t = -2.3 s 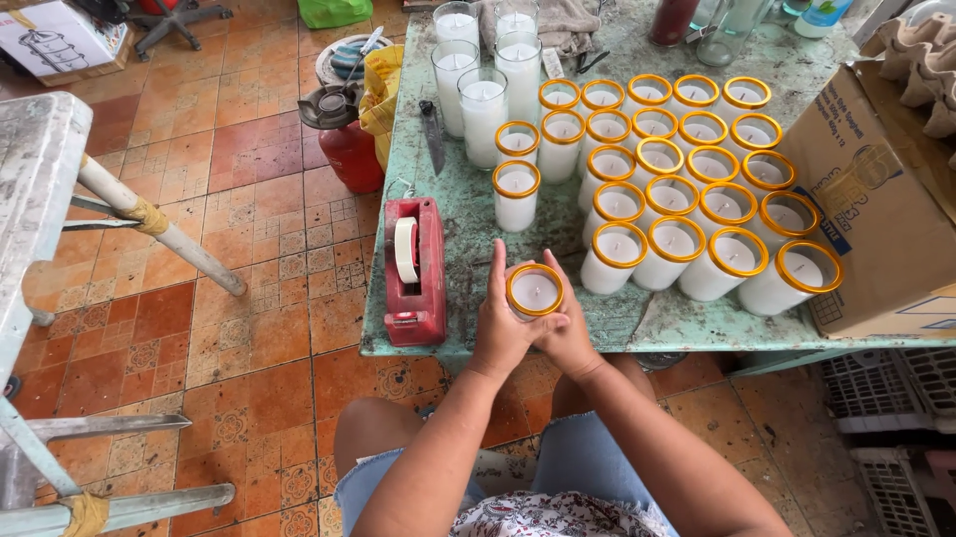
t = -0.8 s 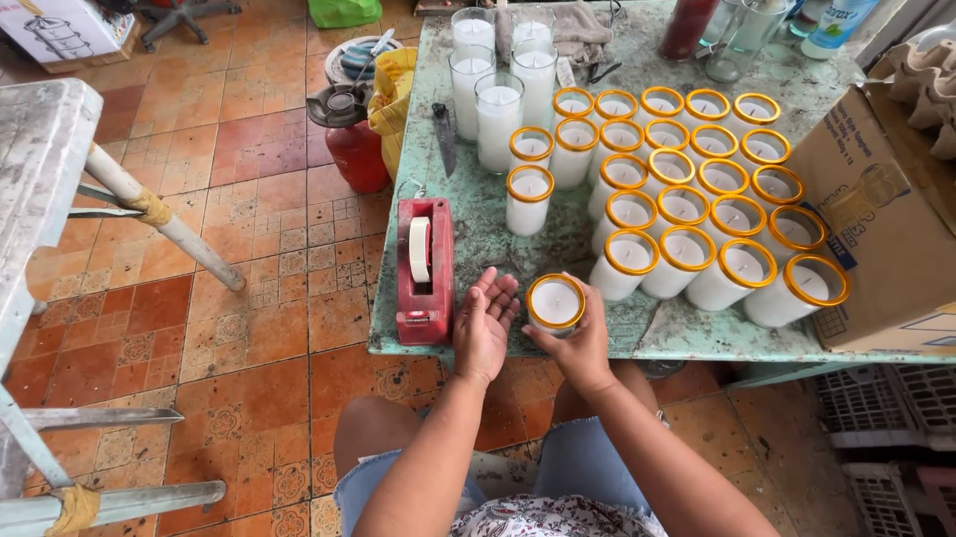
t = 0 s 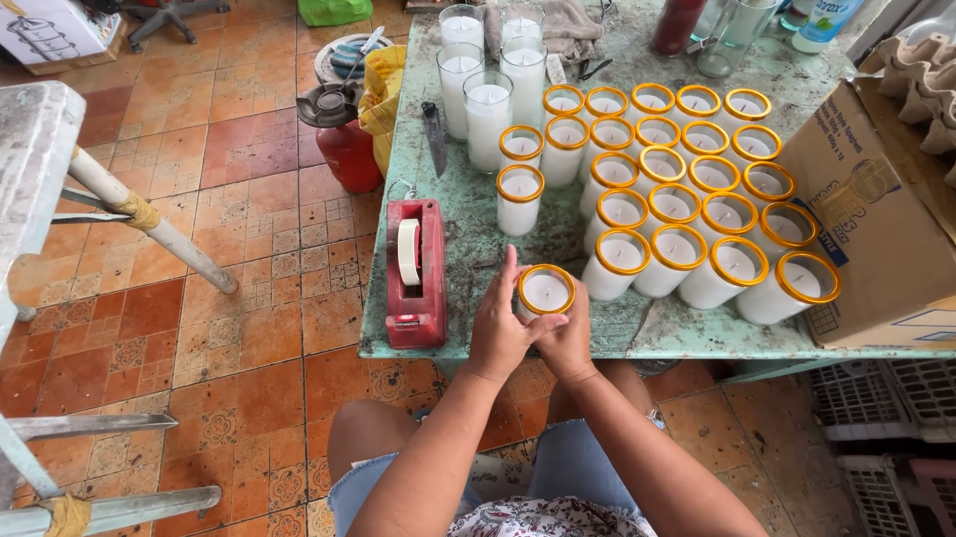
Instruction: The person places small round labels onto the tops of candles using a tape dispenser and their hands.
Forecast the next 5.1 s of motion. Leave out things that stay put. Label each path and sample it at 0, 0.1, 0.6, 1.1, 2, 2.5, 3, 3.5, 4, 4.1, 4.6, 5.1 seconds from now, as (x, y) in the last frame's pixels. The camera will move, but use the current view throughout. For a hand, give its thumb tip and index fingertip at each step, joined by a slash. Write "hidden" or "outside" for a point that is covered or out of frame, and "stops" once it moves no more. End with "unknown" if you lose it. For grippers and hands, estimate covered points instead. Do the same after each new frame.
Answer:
white candle in gold-rimmed glass: (544, 295) (544, 297) (543, 296) (543, 303) (547, 303) (553, 300) (543, 303) (538, 302) (539, 301) (539, 292) (568, 211) (565, 187)
left hand: (569, 321)/(507, 246) (575, 316)/(511, 250) (567, 322)/(495, 245) (538, 322)/(495, 247) (523, 267)/(533, 233) (537, 262)/(547, 237) (524, 343)/(518, 289) (553, 340)/(517, 292) (555, 339)/(520, 293) (558, 326)/(524, 292) (579, 240)/(543, 211) (566, 237)/(565, 218)
right hand: (511, 316)/(555, 273) (516, 313)/(555, 274) (519, 321)/(554, 268) (528, 342)/(541, 274) (553, 316)/(563, 262) (552, 315)/(560, 262) (559, 319)/(559, 269) (562, 311)/(564, 271) (562, 310)/(564, 274) (582, 302)/(585, 262) (576, 326)/(584, 280) (567, 326)/(570, 286)

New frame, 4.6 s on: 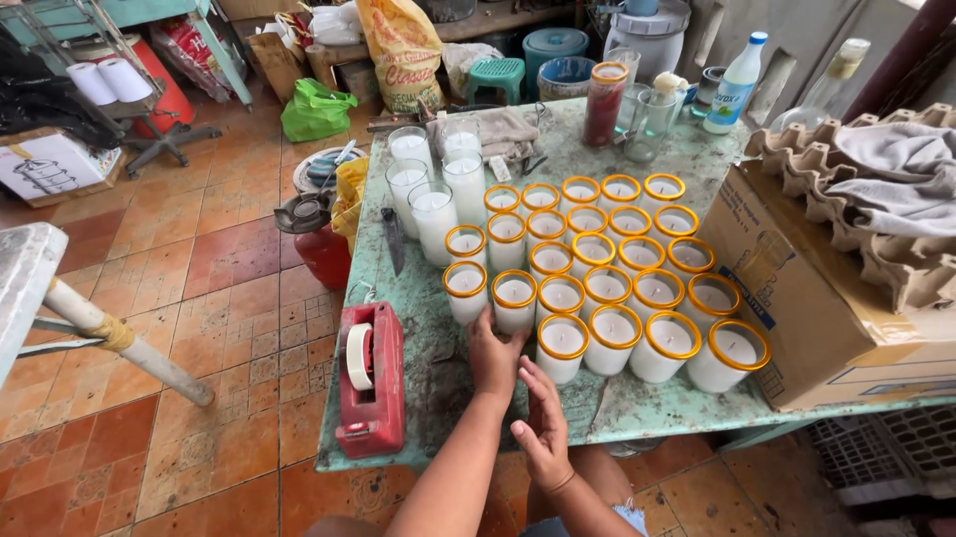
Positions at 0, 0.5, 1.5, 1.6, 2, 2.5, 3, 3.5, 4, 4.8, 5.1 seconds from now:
white candle in gold-rimmed glass: (514, 301) (508, 279) (509, 312) (499, 331) (487, 381) (488, 375) (485, 377) (488, 386) stops
left hand: (526, 328)/(490, 303) (515, 326)/(512, 307) (521, 335)/(505, 268) (513, 352)/(490, 282) (491, 406)/(476, 318) (494, 393)/(500, 314) (501, 408)/(485, 307) (511, 416)/(446, 361) (480, 403)/(463, 368) stops
right hand: (516, 422)/(522, 373) (506, 422)/(508, 380) (495, 412)/(525, 363) (487, 412)/(533, 356) (460, 415)/(493, 343) (455, 410)/(484, 343) (461, 411)/(494, 343) (474, 416)/(520, 349) (499, 406)/(505, 363) stops

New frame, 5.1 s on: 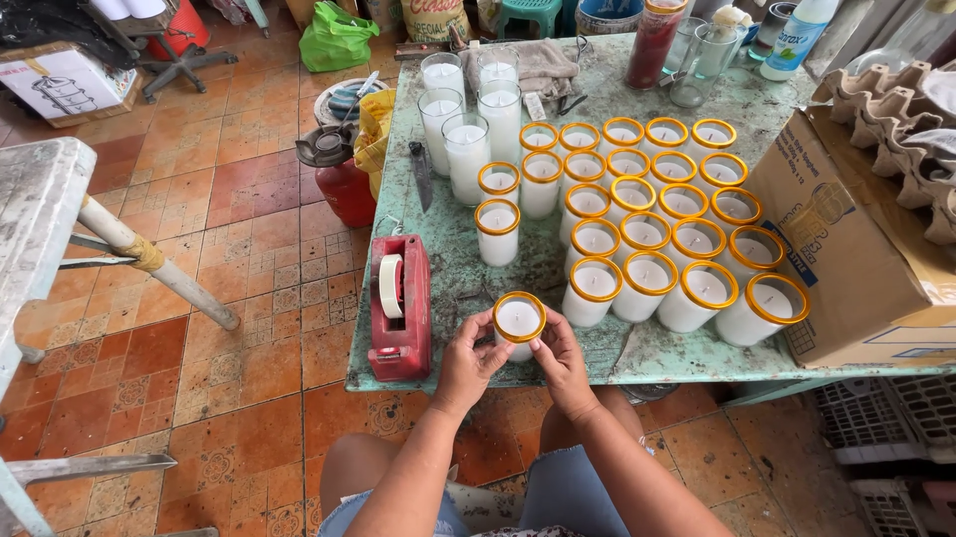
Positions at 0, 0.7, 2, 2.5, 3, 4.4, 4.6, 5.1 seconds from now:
white candle in gold-rimmed glass: (518, 325) (538, 248) (527, 213) stops
white candle in gold-rimmed glass: (539, 182) (539, 182) (539, 182) (537, 173) (537, 147) (485, 319) stops
left hand: (514, 345)/(496, 311) (556, 272)/(514, 242) (506, 434)/(514, 414) unknown
right hand: (532, 339)/(537, 303) (547, 350)/(566, 308) (519, 183)/(535, 108) (509, 186)/(533, 106) (517, 157)/(531, 55) (456, 409)/(444, 372) (413, 388)/(408, 356) (410, 360)/(410, 348)

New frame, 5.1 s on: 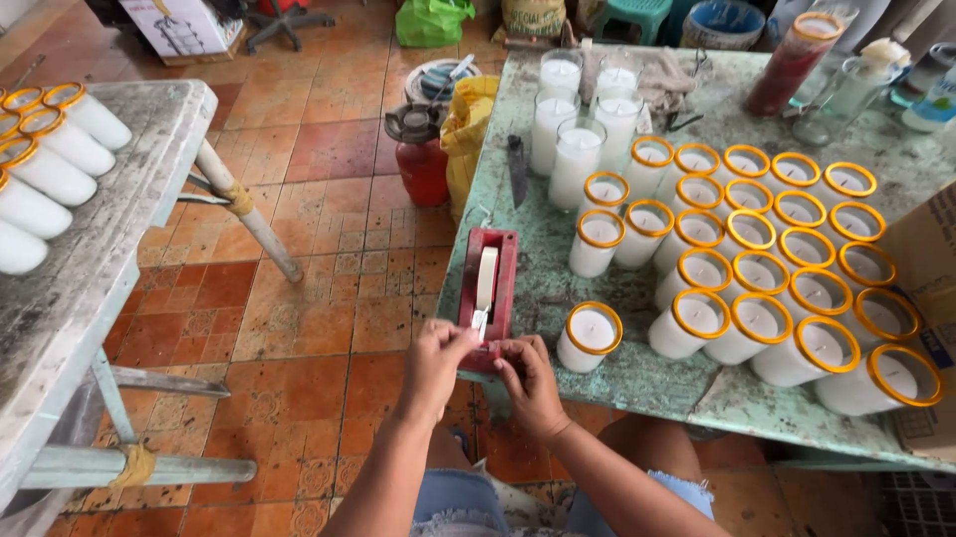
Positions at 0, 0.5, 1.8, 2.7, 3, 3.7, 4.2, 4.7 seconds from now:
left hand: (476, 330)/(470, 353) (471, 371)/(472, 383) (583, 371)/(562, 367) (590, 360)/(560, 349) (613, 366)/(563, 284) (590, 361)/(581, 302) (575, 353)/(581, 308) (559, 322)/(556, 295)
right hand: (498, 360)/(499, 347) (499, 359)/(496, 350) (603, 392)/(596, 323) (584, 380)/(570, 328) (583, 386)/(572, 336) (589, 367)/(608, 303) (613, 360)/(608, 307) (584, 384)/(624, 309)

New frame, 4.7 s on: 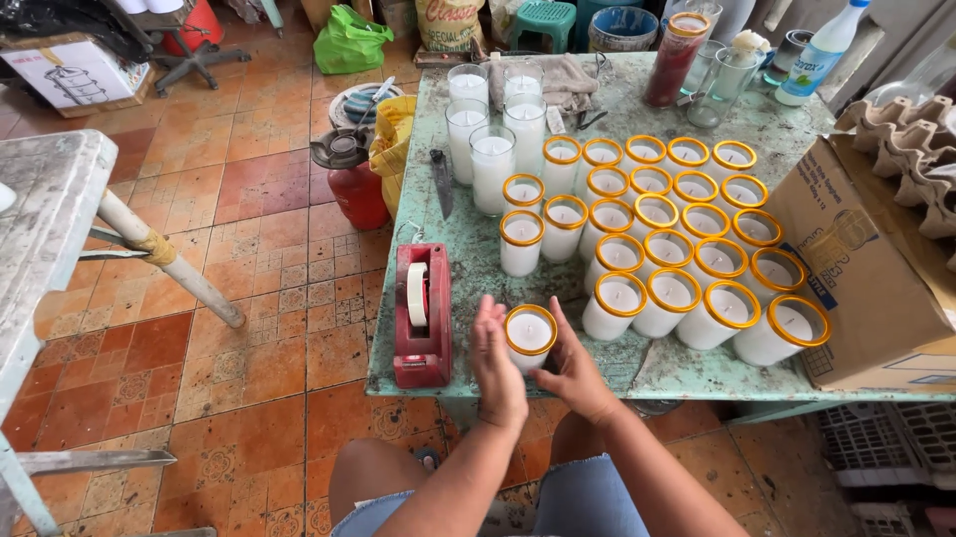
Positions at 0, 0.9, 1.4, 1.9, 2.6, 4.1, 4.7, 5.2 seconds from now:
left hand: (488, 322)/(485, 296) (402, 283)/(399, 274) (413, 324)/(414, 336) (410, 383)/(418, 397) (459, 393)/(459, 403) (516, 349)/(499, 351) (513, 348)/(494, 349) (542, 361)/(483, 279)
right hand: (525, 378)/(551, 300) (498, 360)/(593, 319) (432, 374)/(456, 319) (432, 376)/(456, 322) (494, 422)/(510, 372) (517, 369)/(492, 323) (517, 368)/(496, 326) (517, 367)/(500, 332)

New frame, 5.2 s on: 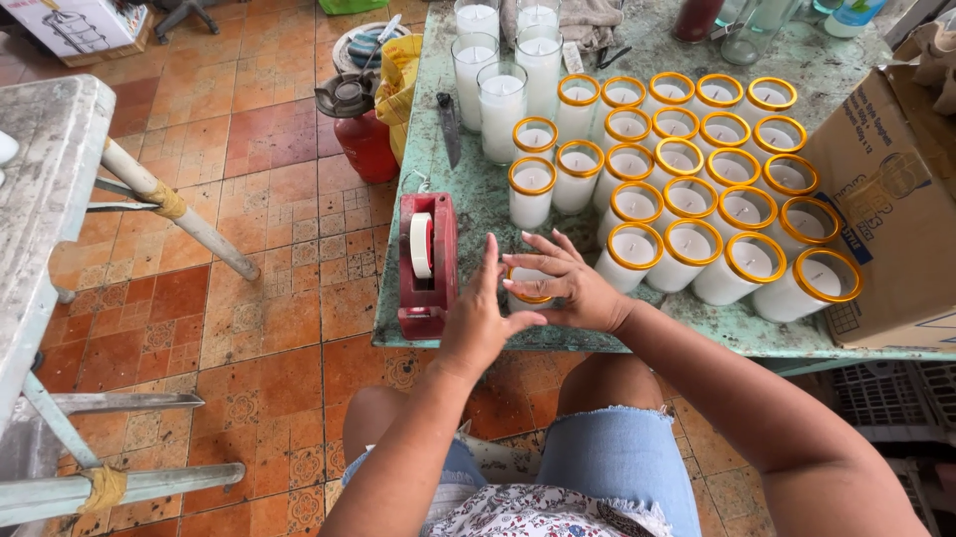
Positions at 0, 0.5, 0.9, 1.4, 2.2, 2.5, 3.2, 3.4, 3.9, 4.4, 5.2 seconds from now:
left hand: (549, 317)/(489, 231) (556, 298)/(504, 238) (567, 304)/(489, 238) (549, 311)/(518, 256) (564, 315)/(502, 241) (555, 319)/(503, 237) (540, 319)/(513, 245) (542, 318)/(515, 248) (557, 311)/(505, 238) (566, 306)/(500, 242) (536, 317)/(491, 242)
right hand: (523, 323)/(507, 287) (523, 312)/(509, 288) (517, 316)/(566, 242) (525, 333)/(543, 246) (532, 324)/(549, 244) (533, 332)/(541, 248) (531, 340)/(535, 257) (530, 339)/(534, 258) (522, 323)/(544, 256) (520, 310)/(549, 272) (519, 334)/(534, 265)

